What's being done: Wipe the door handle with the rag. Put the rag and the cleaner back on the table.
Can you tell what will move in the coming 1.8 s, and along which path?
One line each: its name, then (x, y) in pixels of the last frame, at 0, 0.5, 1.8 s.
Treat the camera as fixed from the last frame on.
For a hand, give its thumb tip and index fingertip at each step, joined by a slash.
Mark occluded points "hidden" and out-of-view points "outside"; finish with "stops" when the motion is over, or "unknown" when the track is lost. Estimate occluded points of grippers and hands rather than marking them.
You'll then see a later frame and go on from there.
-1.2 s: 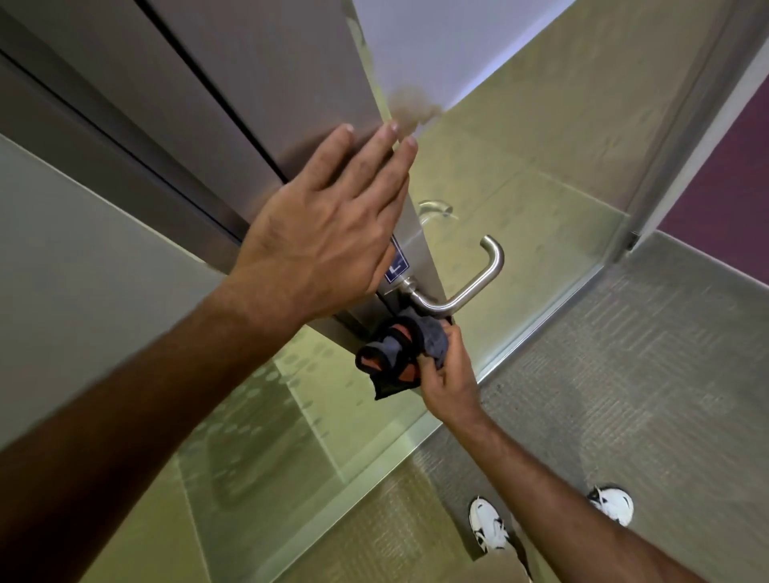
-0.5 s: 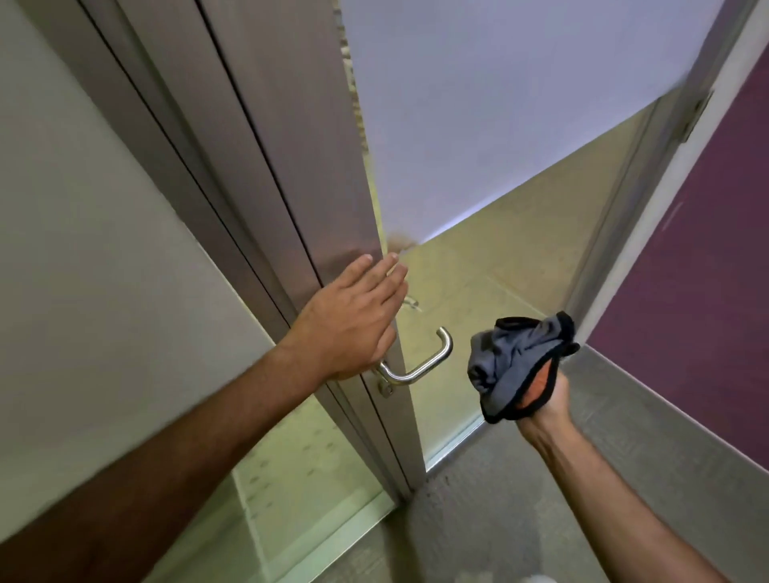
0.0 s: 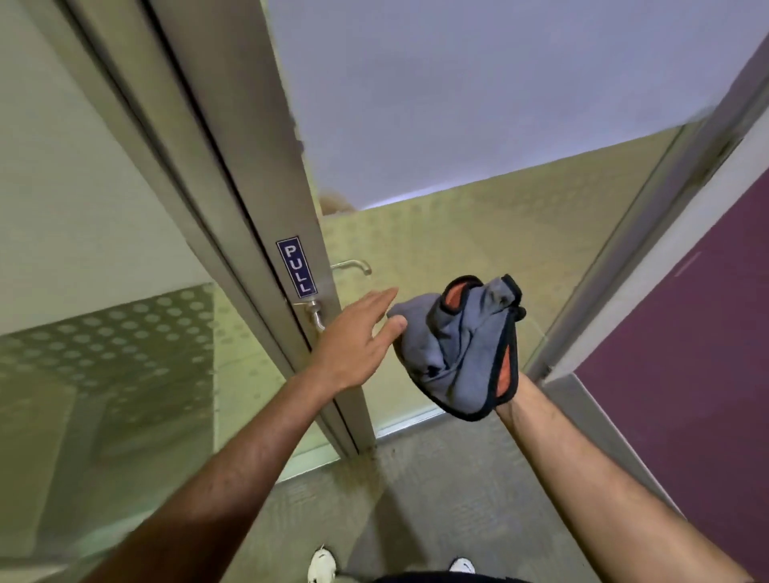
grey and orange rag: (430, 384) (434, 439) outside
left hand: (402, 315)/(392, 288) (394, 429)/(372, 408) outside

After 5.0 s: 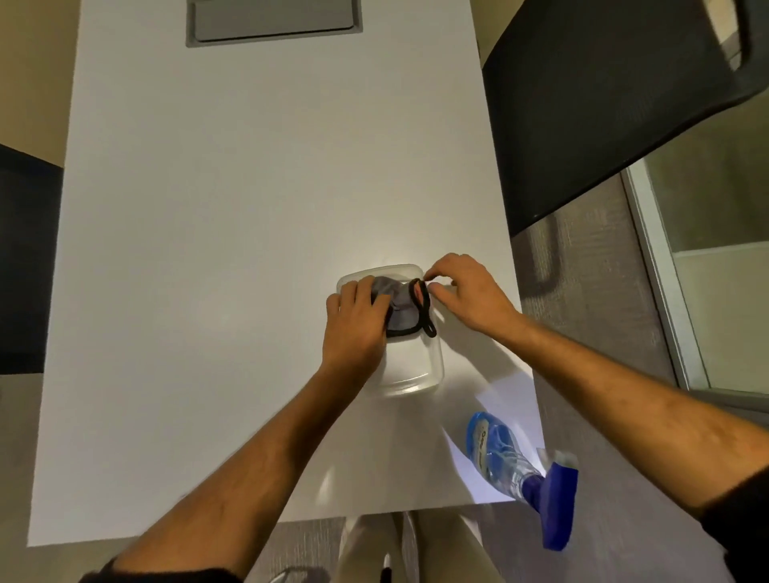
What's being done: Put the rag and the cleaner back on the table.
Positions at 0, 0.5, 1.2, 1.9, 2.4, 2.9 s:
grey and orange rag: (400, 307) (383, 308) stops
blue spray cleaner bottle: (514, 469) (506, 459) (519, 476) (402, 371) (389, 367) (387, 374)
left hand: (387, 319)/(383, 302) (490, 468)/(483, 422) (533, 504)/(523, 452) (396, 392)/(404, 351) (389, 388)/(391, 353) (343, 339)/(355, 282)
right hand: (431, 284)/(426, 281) (508, 431)/(493, 409) (509, 510)/(505, 460) (397, 391)/(409, 361) (388, 384)/(398, 358) (459, 400)/(458, 365)

